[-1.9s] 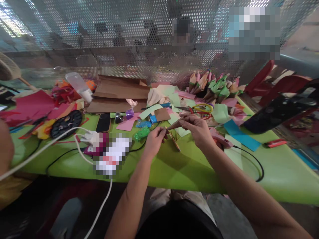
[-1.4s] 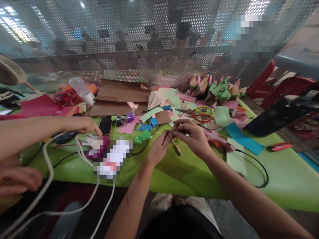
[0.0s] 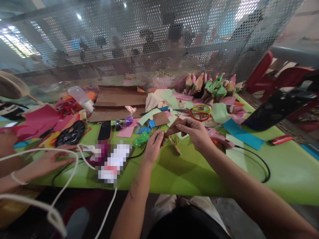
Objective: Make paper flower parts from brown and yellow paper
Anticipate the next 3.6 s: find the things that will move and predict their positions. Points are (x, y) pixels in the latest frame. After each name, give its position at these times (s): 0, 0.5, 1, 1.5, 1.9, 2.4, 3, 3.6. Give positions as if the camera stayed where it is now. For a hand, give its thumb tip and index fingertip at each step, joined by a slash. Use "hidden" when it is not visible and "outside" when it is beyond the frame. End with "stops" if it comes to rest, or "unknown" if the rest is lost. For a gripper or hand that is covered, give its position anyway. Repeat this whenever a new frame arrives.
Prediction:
small brown paper piece: (173, 128) (175, 126) (174, 128) (170, 132) (172, 136) (170, 132) (165, 130) (160, 128)
red-handled scissors: (192, 115) (192, 115) (192, 115) (192, 115) (192, 115) (192, 115) (192, 115) (196, 108)
left hand: (165, 131)/(163, 141) (167, 132)/(166, 139) (169, 136)/(166, 139) (169, 133)/(166, 142) (173, 138)/(173, 143) (169, 134)/(168, 141) (163, 131)/(163, 136) (158, 129)/(159, 135)
right hand: (175, 125)/(180, 129) (178, 123)/(182, 127) (176, 124)/(181, 128) (168, 135)/(170, 133) (167, 133)/(172, 135) (167, 135)/(173, 138) (199, 114)/(193, 109) (198, 112)/(194, 106)

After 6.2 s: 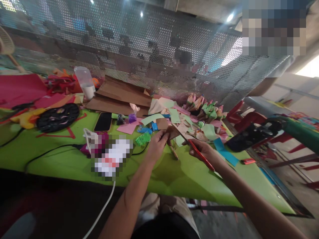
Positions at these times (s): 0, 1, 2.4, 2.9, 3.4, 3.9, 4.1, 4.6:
small brown paper piece: (172, 132) (176, 138) (179, 142) (179, 143) (180, 145) (180, 146) (179, 147) (173, 138)
red-handled scissors: (192, 145) (199, 146) (200, 147) (200, 148) (200, 148) (201, 149) (201, 149) (188, 123)
left hand: (169, 134)/(169, 139) (174, 137)/(171, 144) (180, 141)/(175, 147) (179, 142)/(174, 148) (180, 144)/(175, 150) (182, 145)/(178, 151) (182, 145)/(178, 151) (181, 146)/(177, 140)
right hand: (185, 152)/(182, 147) (194, 156)/(192, 147) (197, 159)/(194, 147) (198, 159)/(194, 147) (196, 159)/(194, 150) (197, 159)/(194, 148) (197, 159)/(196, 149) (192, 128)/(188, 120)

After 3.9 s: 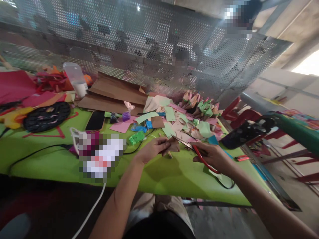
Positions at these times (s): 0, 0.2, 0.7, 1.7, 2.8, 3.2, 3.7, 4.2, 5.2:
small brown paper piece: (172, 145) (171, 146) (165, 137) (164, 135) (168, 134) (172, 133) (174, 133) (175, 133) (172, 132)
red-handled scissors: (193, 147) (194, 148) (183, 121) (188, 121) stops
left hand: (173, 144)/(171, 150) (173, 144)/(170, 150) (173, 145)/(170, 139) (168, 141)/(167, 133) (167, 134)/(165, 137) (171, 139)/(169, 137) (171, 139)/(172, 134) (170, 142)/(173, 134) (169, 138)/(170, 133)
right hand: (189, 158)/(187, 147) (190, 158)/(189, 148) (186, 126)/(182, 118) (172, 131)/(170, 130) (171, 135)/(172, 135) (173, 133)/(174, 135) (175, 132)/(176, 134) (177, 130)/(178, 133) (173, 131)/(174, 134)

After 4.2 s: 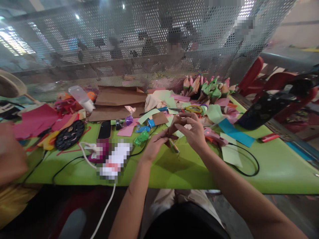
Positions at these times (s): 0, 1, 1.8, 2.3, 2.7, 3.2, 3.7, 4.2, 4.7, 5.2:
small brown paper piece: (174, 127) (172, 127) (169, 130) (169, 130) (168, 131) (167, 134) (167, 132) (167, 132) (169, 131) (172, 128)
left hand: (170, 138)/(174, 128) (169, 134)/(171, 127) (168, 133)/(171, 135) (167, 135)/(168, 124) (167, 134)/(170, 128) (169, 135)/(170, 133) (168, 133)/(167, 140) (168, 131)/(170, 136) (168, 132)/(171, 134) (166, 131)/(168, 135)
right hand: (176, 124)/(178, 126) (172, 126)/(175, 128) (170, 129)/(172, 130) (170, 127)/(172, 130) (170, 129)/(173, 131) (167, 131)/(171, 134) (167, 130)/(172, 129) (169, 129)/(170, 130) (170, 127)/(172, 129) (175, 123)/(177, 126)

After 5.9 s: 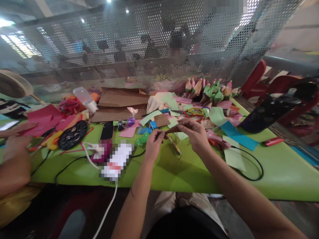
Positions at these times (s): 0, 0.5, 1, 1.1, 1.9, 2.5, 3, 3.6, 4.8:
small brown paper piece: (172, 129) (172, 129) (173, 129) (173, 129) (171, 131) (170, 132) (168, 134) (169, 133) (159, 130)
left hand: (165, 132)/(165, 136) (167, 133)/(165, 131) (167, 133)/(165, 134) (166, 133)/(165, 134) (166, 132)/(169, 131) (166, 133)/(170, 131) (168, 135)/(171, 134) (167, 133)/(165, 141) (150, 126)/(147, 130)
right hand: (178, 126)/(180, 128) (179, 124)/(181, 126) (180, 124)/(181, 126) (179, 124)/(181, 126) (174, 129)/(175, 129) (172, 130)/(173, 131) (172, 131)/(173, 132) (172, 129)/(174, 132) (174, 143)/(171, 141)

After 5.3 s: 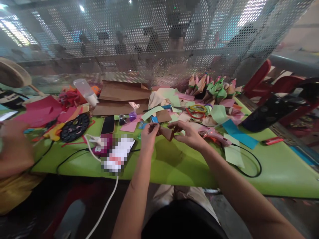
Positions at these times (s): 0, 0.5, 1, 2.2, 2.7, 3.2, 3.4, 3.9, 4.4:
small brown paper piece: (166, 132) (172, 132) (170, 150) (168, 150) (165, 150) (165, 150) (166, 150) (175, 146) (175, 144)
stick with yellow paper fringe: (173, 127) (176, 129) (172, 144) (175, 149) (173, 149) hidden hidden hidden hidden
left hand: (161, 124)/(158, 125) (176, 139)/(164, 119) (165, 146)/(170, 139) (173, 167)/(175, 154) (172, 169)/(171, 155) (170, 172)/(171, 159) (170, 173)/(170, 159) (161, 157)/(166, 148) (171, 164)/(175, 153)
right hand: (176, 136)/(168, 128) (177, 130)/(175, 130) (177, 159)/(171, 153) (179, 151)/(175, 149) (178, 147)/(173, 147) (179, 158)/(171, 152) (176, 154)/(172, 151) (178, 142)/(173, 139) (181, 148)/(176, 141)

